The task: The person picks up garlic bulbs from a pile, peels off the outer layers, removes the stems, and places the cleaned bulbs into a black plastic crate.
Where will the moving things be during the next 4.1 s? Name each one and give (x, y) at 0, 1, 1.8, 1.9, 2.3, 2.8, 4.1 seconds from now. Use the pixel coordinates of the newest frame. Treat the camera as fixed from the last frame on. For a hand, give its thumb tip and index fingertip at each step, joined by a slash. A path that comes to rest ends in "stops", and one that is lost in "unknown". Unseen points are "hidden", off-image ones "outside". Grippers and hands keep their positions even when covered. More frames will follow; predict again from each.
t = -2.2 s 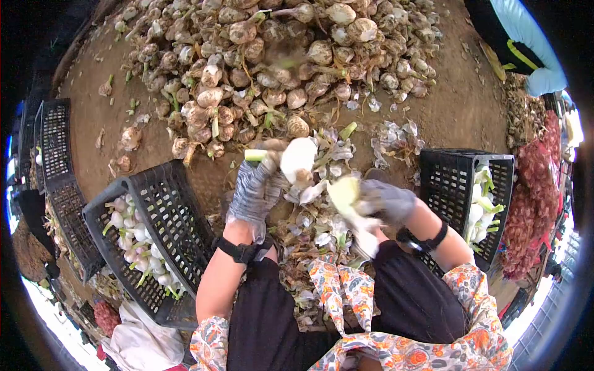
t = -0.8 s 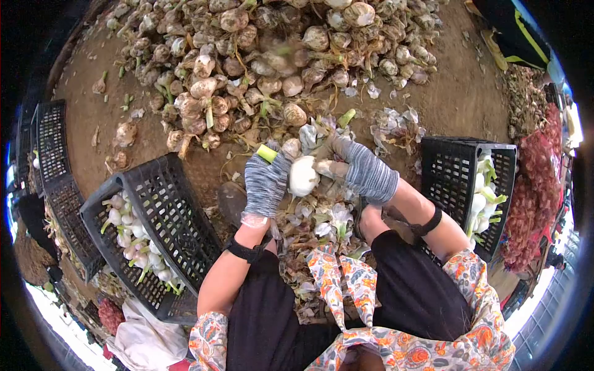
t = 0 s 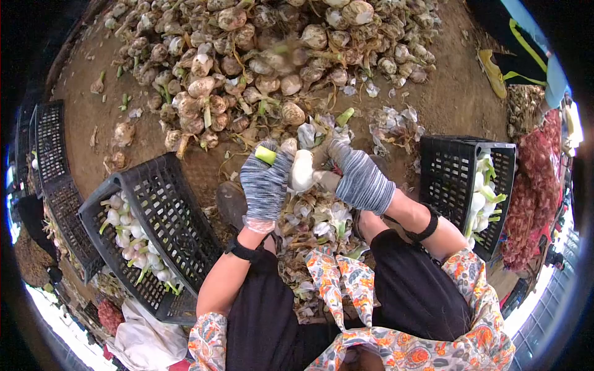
large garlic bulb with thick green stem: (301, 171) (305, 175) (312, 168) (312, 172) (318, 175) (311, 179) hidden
large garlic bulb: (292, 113) (292, 113) (292, 113) (292, 113) (292, 113) (292, 113) (306, 137)
left hand: (289, 150)/(286, 153) (288, 149)/(285, 154) (288, 151)/(290, 153) (291, 155)/(292, 155) (302, 161)/(301, 159) (286, 161)/(288, 160) (298, 136)/(298, 116)
right hand: (318, 176)/(320, 159) (340, 158)/(342, 147) (326, 155)/(322, 155) (325, 161)/(323, 155) (331, 162)/(329, 158) (342, 172)/(340, 162) (334, 135)/(331, 131)

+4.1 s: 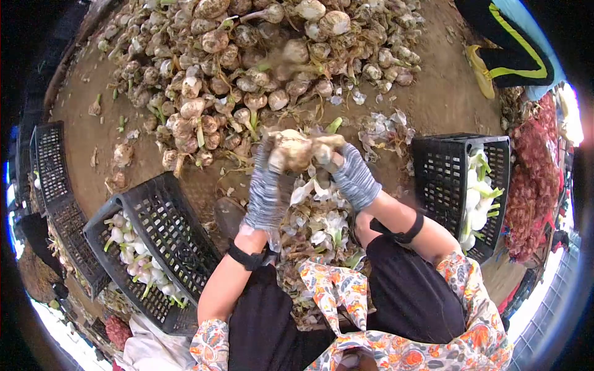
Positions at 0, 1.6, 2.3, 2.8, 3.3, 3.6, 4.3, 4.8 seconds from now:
large garlic bulb: (293, 151) (306, 183) (292, 162) (300, 152) (372, 190) (496, 193) hidden hidden
garlic bulb with green stem: (243, 117) (243, 117) (243, 117) (243, 117) (243, 117) (238, 115) (306, 166) (311, 167)
left hand: (280, 152)/(281, 133) (308, 181)/(299, 162) (265, 156)/(285, 148) (276, 152)/(287, 150) (332, 188)/(334, 167) (238, 132)/(246, 112) (319, 180)/(308, 152) (327, 192)/(312, 155)
right hand: (315, 149)/(314, 144) (332, 178)/(321, 160) (343, 171)/(326, 176) (328, 168)/(333, 144) (391, 181)/(368, 164) (487, 185)/(494, 168) (310, 161)/(307, 148) (316, 156)/(312, 147)

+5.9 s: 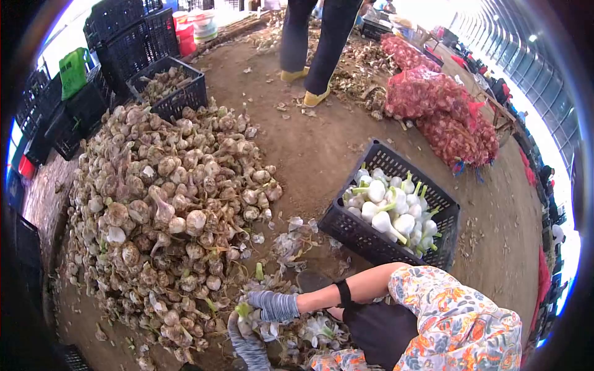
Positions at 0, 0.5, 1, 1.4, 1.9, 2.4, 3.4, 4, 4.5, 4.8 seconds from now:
garlic bulb with green stem: (247, 320) (242, 322) (234, 324) (216, 323) (219, 324) (204, 359) hidden hidden hidden hidden
garlic bulb with green stem: hidden hidden hidden hidden hidden hidden (224, 321) (240, 318) (243, 319) (253, 319)
left hand: (233, 323)/(234, 313) (240, 321)/(232, 317) (232, 322)/(231, 317) (214, 326)/(222, 315) (219, 325)/(223, 320) (204, 359)/(205, 354) (219, 336)/(202, 324) (237, 335)/(208, 321) (208, 325)/(223, 321) (234, 330)/(228, 324)
right hand: (255, 315)/(243, 302) (256, 313)/(248, 305) (253, 300)/(247, 302) (274, 316)/(273, 319) (267, 318)/(253, 299) (258, 311)/(253, 302) (224, 323)/(213, 309) (227, 319)/(229, 315) (248, 323)/(233, 316) (247, 321)/(237, 314)

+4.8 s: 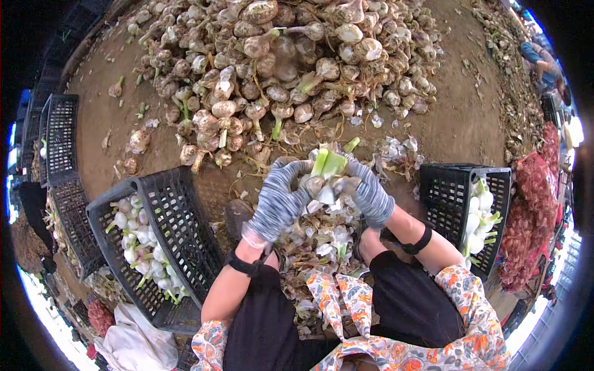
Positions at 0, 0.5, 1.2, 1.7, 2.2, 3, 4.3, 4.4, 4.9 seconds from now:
garlic bulb with green stem: (314, 183) (322, 174) (305, 166) (304, 164) (130, 245) (85, 170) (94, 150) (97, 152) (89, 147)
left hand: (318, 182)/(312, 168) (310, 178)/(306, 164) (283, 173)/(299, 161) (286, 168)/(295, 163) (126, 276)/(133, 220) (248, 175)/(244, 162) (88, 144)/(81, 142) (91, 143)/(88, 145) (88, 140)/(86, 137)
right hand: (334, 184)/(326, 166) (346, 164)/(332, 156) (329, 180)/(332, 168) (345, 172)/(346, 148) (318, 192)/(316, 184) (303, 230)/(294, 210) (230, 113)/(218, 98) (224, 106)/(208, 94) (228, 115)/(218, 96)

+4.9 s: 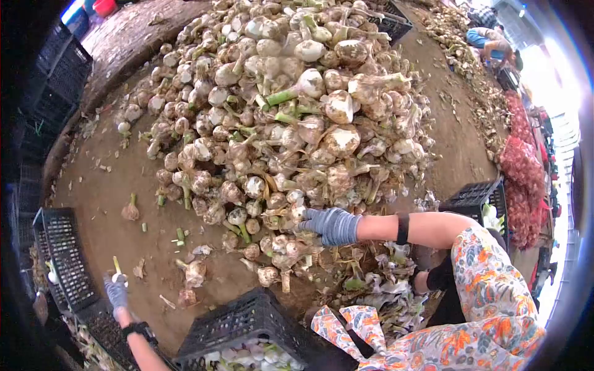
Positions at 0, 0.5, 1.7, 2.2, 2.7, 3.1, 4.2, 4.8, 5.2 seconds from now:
small garlic bulb with thin stem: (301, 216) (351, 236) (426, 258) (419, 262) (416, 264) (414, 260) (411, 265) (418, 267) (398, 256)
left hand: (120, 276)/(113, 270) outside (433, 266)/(424, 248) (432, 270)/(416, 252) (415, 264)/(417, 255) (424, 264)/(412, 250) (409, 265)/(415, 257) (421, 272)/(415, 262) (394, 264)/(391, 254)
right hand: (320, 240)/(299, 224) (360, 234)/(347, 236) (431, 250)/(425, 243) (428, 254)/(421, 249) (426, 260)/(418, 248) (419, 261)/(413, 253) (426, 262)/(416, 256) (429, 240)/(427, 248) (440, 275)/(427, 276)

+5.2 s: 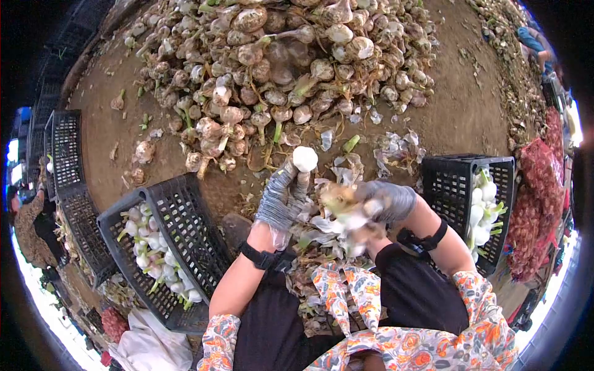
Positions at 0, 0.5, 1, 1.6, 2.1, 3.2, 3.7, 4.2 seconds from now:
small garlic bulb with thin stem: (304, 159) (145, 255) hidden hidden hidden hidden hidden hidden
small garlic bulb: (226, 163) (226, 163) (224, 164) (300, 181) (317, 175) (318, 176) (325, 177) (303, 159)
left hand: (293, 165)/(298, 155) (154, 255)/(148, 249) (226, 172)/(213, 158) (294, 170)/(283, 151) (328, 192)/(310, 157) (303, 169)/(316, 164) (314, 177)/(308, 167) (289, 176)/(294, 160)
right hand: (360, 211)/(344, 207) (327, 156)/(335, 147) (321, 188)/(303, 167) (306, 170)/(309, 166) (329, 163)/(325, 159) (338, 176)/(332, 172) (344, 177)/(329, 160) (359, 175)/(351, 180)

